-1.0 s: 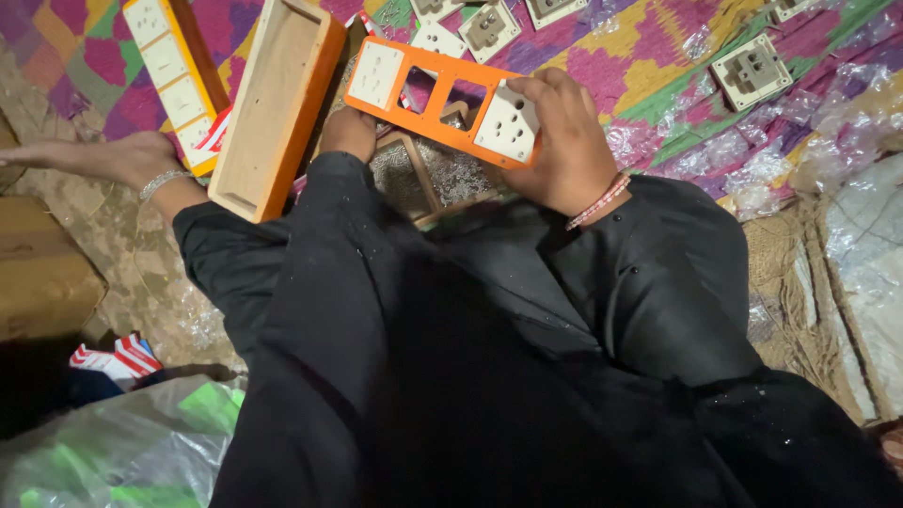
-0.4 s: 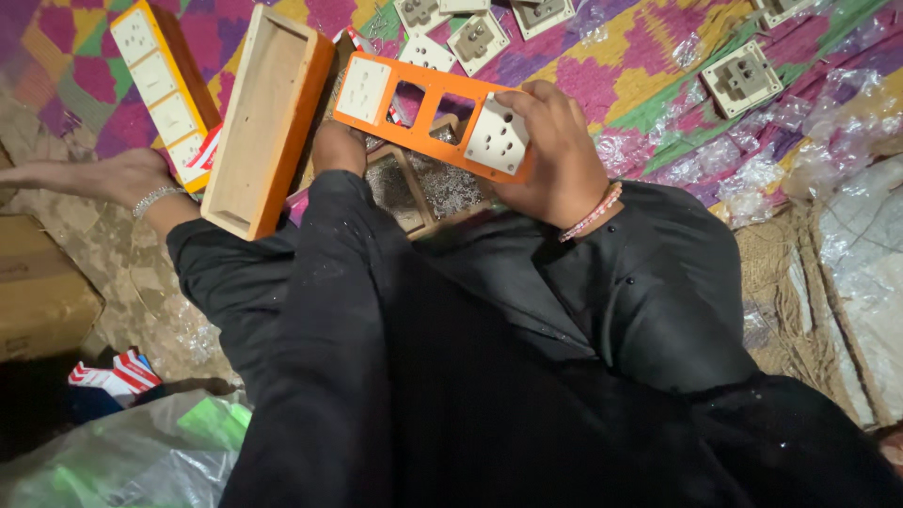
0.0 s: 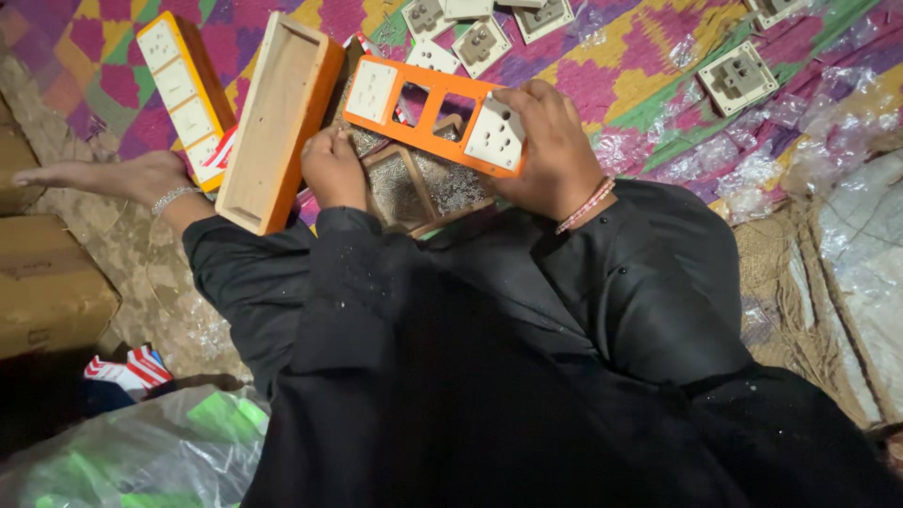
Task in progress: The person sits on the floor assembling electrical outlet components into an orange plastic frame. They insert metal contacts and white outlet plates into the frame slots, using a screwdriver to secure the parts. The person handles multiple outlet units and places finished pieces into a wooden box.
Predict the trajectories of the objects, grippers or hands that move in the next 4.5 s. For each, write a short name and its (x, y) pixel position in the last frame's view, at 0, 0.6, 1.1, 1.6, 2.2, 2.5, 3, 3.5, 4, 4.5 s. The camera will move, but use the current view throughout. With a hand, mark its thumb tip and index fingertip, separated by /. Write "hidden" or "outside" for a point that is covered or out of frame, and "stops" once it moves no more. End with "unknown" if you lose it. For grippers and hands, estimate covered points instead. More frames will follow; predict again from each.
orange faceplate with white sockets: (435, 116) (431, 122) (431, 120) (425, 115) (433, 115) (420, 119) (415, 127) (390, 151) (382, 173) (396, 163)
left hand: (343, 132)/(340, 127) (441, 123)/(443, 102) (507, 101)/(505, 96) (516, 99)/(515, 99) (444, 142)/(437, 149) (443, 155)/(452, 159) (436, 163)/(441, 160) (424, 178)/(429, 177) (422, 186)/(428, 188) (444, 250)/(439, 248)
right hand: (485, 175)/(500, 92) (490, 185)/(501, 81) (484, 165)/(522, 65) (487, 176)/(536, 60) (491, 177)/(530, 62) (492, 190)/(501, 86) (470, 220)/(467, 150) (451, 244)/(436, 198) (446, 244)/(433, 212) (471, 206)/(464, 177)

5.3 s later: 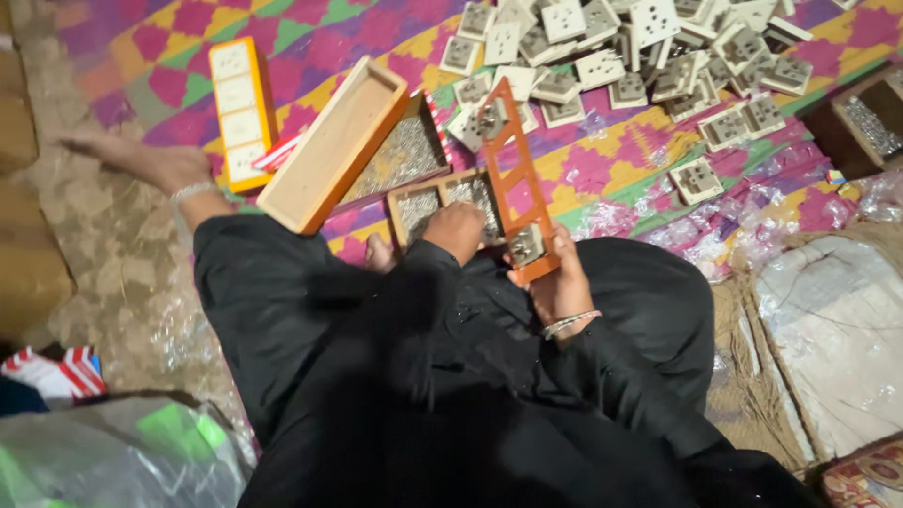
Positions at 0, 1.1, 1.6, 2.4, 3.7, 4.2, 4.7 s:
orange faceplate with white sockets: (512, 181) (514, 180) (485, 186) (485, 190) stops
left hand: (476, 228)/(476, 225) (476, 218)/(472, 215) (502, 228)/(500, 229) (500, 230)/(500, 233) (497, 235)/(493, 234) (492, 237)/(488, 237) (499, 235)/(496, 236)
right hand: (560, 235)/(538, 216) (553, 235)/(534, 217) (531, 243)/(513, 229) (527, 247)/(511, 234) (524, 250)/(507, 236) stops

